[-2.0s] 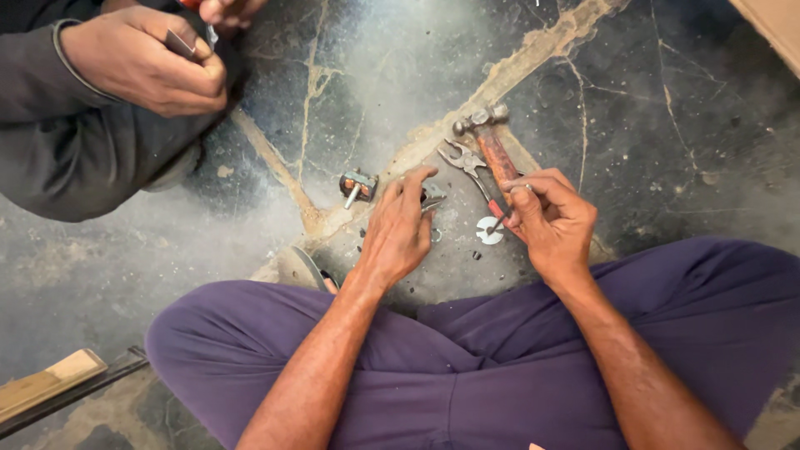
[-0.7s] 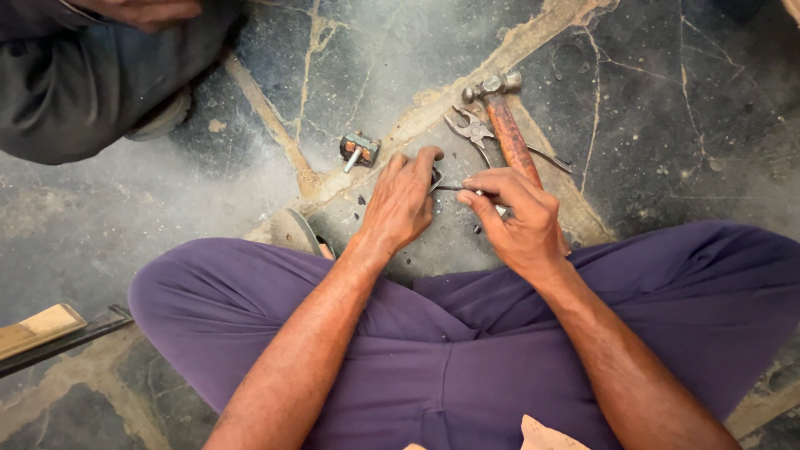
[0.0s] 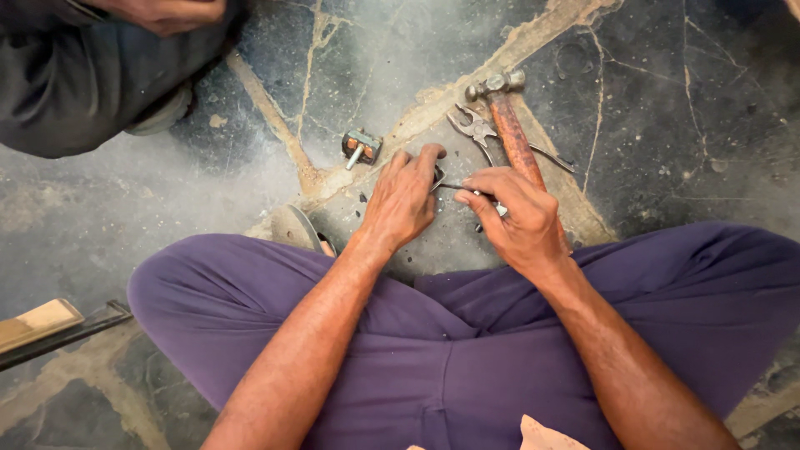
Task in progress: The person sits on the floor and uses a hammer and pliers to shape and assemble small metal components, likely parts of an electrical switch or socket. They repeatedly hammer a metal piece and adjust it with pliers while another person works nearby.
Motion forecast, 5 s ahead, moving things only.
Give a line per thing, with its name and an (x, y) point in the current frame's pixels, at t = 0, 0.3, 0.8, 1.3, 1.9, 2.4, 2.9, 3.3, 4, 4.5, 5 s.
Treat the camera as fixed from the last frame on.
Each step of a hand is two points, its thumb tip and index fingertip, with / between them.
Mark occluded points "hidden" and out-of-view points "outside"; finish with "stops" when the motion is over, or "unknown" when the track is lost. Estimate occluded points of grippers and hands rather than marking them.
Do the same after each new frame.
ball-peen hammer with wooden handle: (518, 144) (518, 144) (518, 144) (518, 144) (518, 144) (518, 144) (518, 144) (525, 149) (540, 184) (525, 232) (571, 244)
thin metal punch: (459, 188) (458, 188) (452, 188) (461, 177) (455, 183) (452, 187) (448, 187) (442, 169) (440, 177) stops
left hand: (424, 189)/(439, 153) (425, 189)/(440, 152) (426, 194)/(438, 154) (427, 195)/(438, 158) (425, 193)/(436, 159) (430, 191)/(439, 156) (440, 195)/(447, 171) (452, 181)/(443, 175) (444, 190)/(437, 179) stops
right hand: (463, 194)/(472, 182) (460, 196)/(470, 184) (450, 193)/(458, 183) (460, 177)/(469, 169) (454, 186)/(464, 176) (446, 190)/(456, 180) (445, 194)/(452, 179) (514, 138)/(541, 116) (532, 225)/(547, 167) (510, 274)/(547, 209) (548, 287)/(584, 214)

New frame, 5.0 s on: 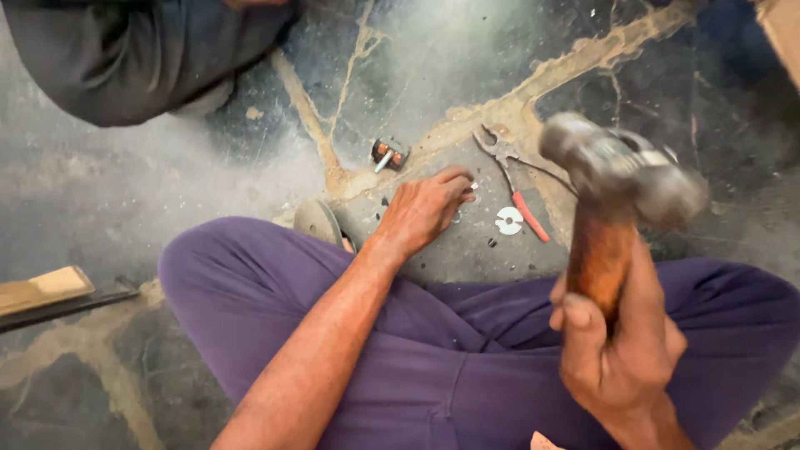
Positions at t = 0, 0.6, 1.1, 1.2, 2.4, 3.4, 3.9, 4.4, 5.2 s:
ball-peen hammer with wooden handle: (602, 250) (547, 231) (538, 228) (535, 199) (520, 176) stops
thin metal punch: (472, 186) (470, 186) (473, 182) (467, 166) (547, 173) (498, 191) (492, 196) stops
left hand: (470, 196)/(466, 188) (474, 197)/(469, 187) (477, 195)/(466, 183) (475, 185)/(464, 175) (450, 190)/(440, 147) (451, 201)/(456, 178) (450, 202)/(457, 178) (446, 202)/(451, 186) (465, 202)/(470, 170)
right hand: (581, 286)/(620, 222) (541, 259)/(566, 208) (531, 258)/(553, 207) (523, 223)/(552, 175) (561, 164)/(544, 170) (504, 197)/(505, 187) (493, 204)/(495, 194) (495, 203)/(498, 192) (487, 197)/(490, 188)

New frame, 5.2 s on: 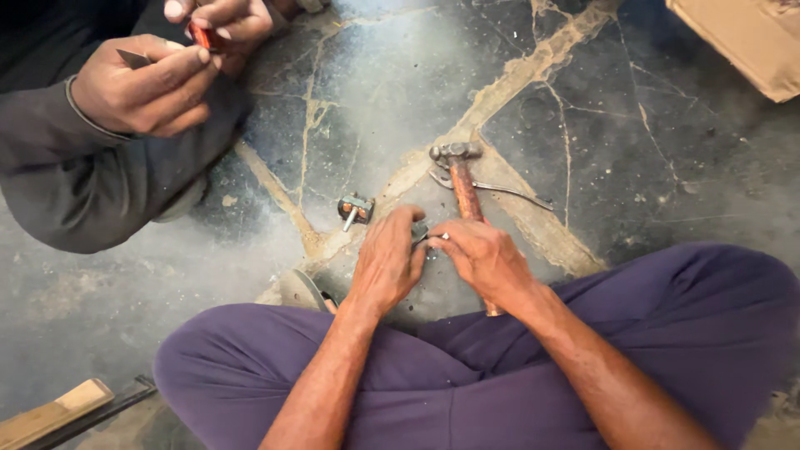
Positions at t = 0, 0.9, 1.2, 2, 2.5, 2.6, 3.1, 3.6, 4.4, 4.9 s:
ball-peen hammer with wooden handle: (470, 206) (470, 206) (487, 209) (484, 256) (484, 256) (486, 255) (486, 257) (468, 269) (473, 279) (468, 286)
thin metal punch: (436, 236) (419, 228) (420, 226) (417, 227) (421, 229) (417, 227) (419, 226) (422, 229) stops
right hand: (434, 243)/(436, 233) (464, 235)/(487, 196) (487, 223)/(493, 194) (487, 291)/(503, 228) (484, 285)/(501, 226) (487, 285)/(504, 226) (486, 288)/(503, 229) (475, 302)/(487, 241) (485, 315)/(495, 253) (482, 323)/(489, 261)

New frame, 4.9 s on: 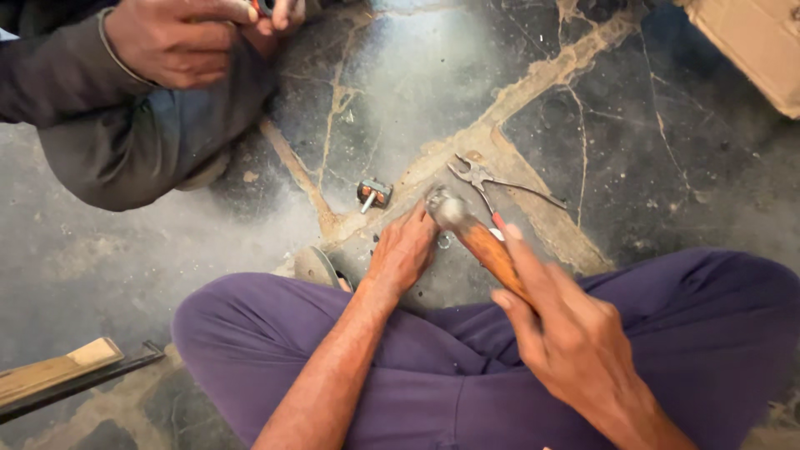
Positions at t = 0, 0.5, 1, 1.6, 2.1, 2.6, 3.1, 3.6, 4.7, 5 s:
ball-peen hammer with wooden handle: (492, 255) (503, 253) (512, 265) (479, 255) (478, 261) (524, 170) (521, 175) (521, 201) (560, 237) (555, 231)
thin metal punch: (440, 218) (439, 219) (440, 221) hidden hidden (427, 210) (427, 209) (439, 212) (407, 203) (407, 198)
left hand: (428, 234)/(440, 212) (436, 230)/(435, 213) (436, 232)/(440, 210) (429, 232)/(437, 203) (427, 238)/(429, 203) (439, 221)/(430, 209) (441, 218)/(434, 203) (440, 224)/(436, 209) (425, 201)/(418, 198) (420, 200)/(414, 197)
right hand: (502, 294)/(515, 231) (509, 291)/(528, 229) (513, 293)/(533, 233) (494, 293)/(498, 231) (492, 309)/(497, 247) (521, 188)/(538, 145) (523, 195)/(539, 156) (526, 232)/(543, 178) (566, 223)/(549, 210) (557, 215)/(551, 200)

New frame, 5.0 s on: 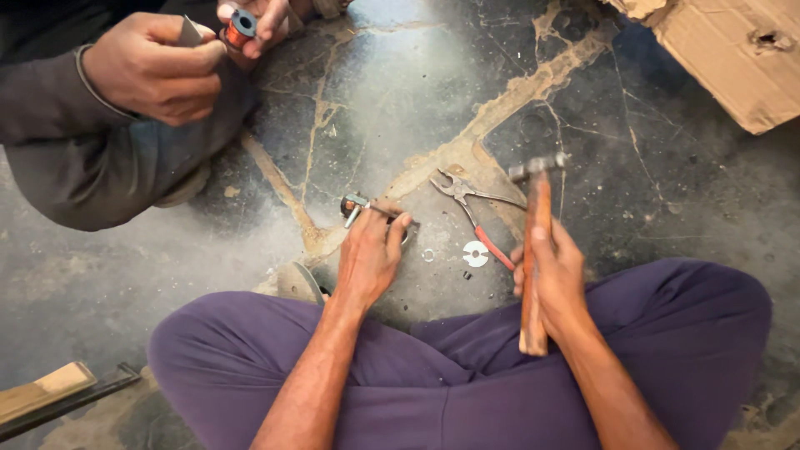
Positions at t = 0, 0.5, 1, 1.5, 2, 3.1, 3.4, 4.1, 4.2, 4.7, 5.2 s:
ball-peen hammer with wooden handle: (536, 244) (516, 205) stops
thin metal punch: (390, 214) (415, 225) (438, 236) (438, 236) (487, 246) (470, 234) (468, 242) (455, 248) stops
grey metal motor core: (402, 234) (395, 232) (392, 213) (400, 224) (411, 231) (449, 225) (442, 230) (426, 241) stops
left hand: (403, 217)/(397, 214) (450, 272)/(451, 254) (409, 234)/(384, 191) (406, 242)/(383, 204) (406, 249)/(411, 227) (446, 240)/(448, 217) (436, 248)/(439, 218) (419, 255)/(424, 236) stops
right hand: (536, 230)/(531, 214) (468, 271)/(471, 238) (451, 262)/(448, 236) (470, 276)/(472, 249) (479, 244)/(472, 239) (460, 240)/(467, 238) (457, 245)/(464, 238) (460, 247)/(463, 241) (454, 248)/(459, 242) (450, 246)/(457, 242) (443, 252)/(449, 247)

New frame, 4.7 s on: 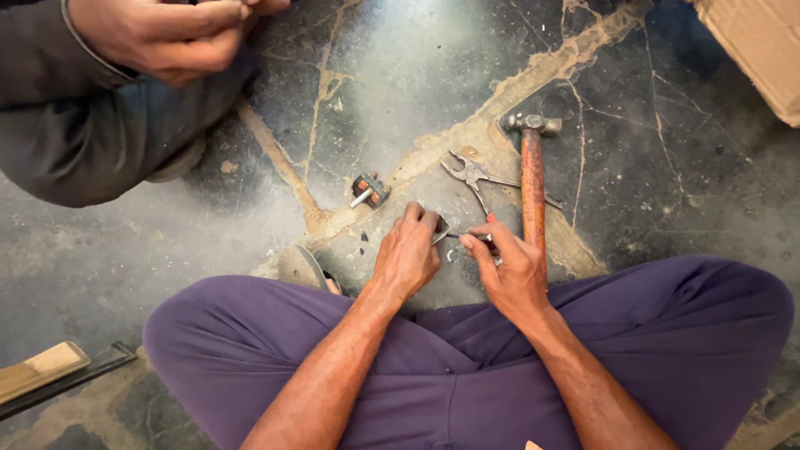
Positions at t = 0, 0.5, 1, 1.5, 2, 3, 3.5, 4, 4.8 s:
ball-peen hammer with wooden handle: (534, 193) (534, 193) (534, 193) (534, 193) (532, 194) (521, 278) (537, 259) (535, 275) (544, 285)
thin metal punch: (468, 236) (464, 242) (455, 218) (452, 226) (449, 226) (450, 227) (445, 229) (451, 233) (438, 227)
left hand: (429, 244)/(436, 225) (429, 246)/(434, 226) (434, 248)/(433, 214) (444, 239)/(445, 222) (452, 239)/(449, 230) (445, 244)/(445, 232) (443, 240)/(441, 231) (452, 244)/(444, 235) (451, 237)/(443, 229)
right hand: (466, 237)/(473, 234) (459, 244)/(465, 239) (446, 227)/(456, 224) (444, 235)/(454, 230) (510, 212)/(548, 181) (518, 326)/(554, 262) (538, 308)/(569, 242) (534, 322)/(561, 256) (548, 334)/(582, 267)

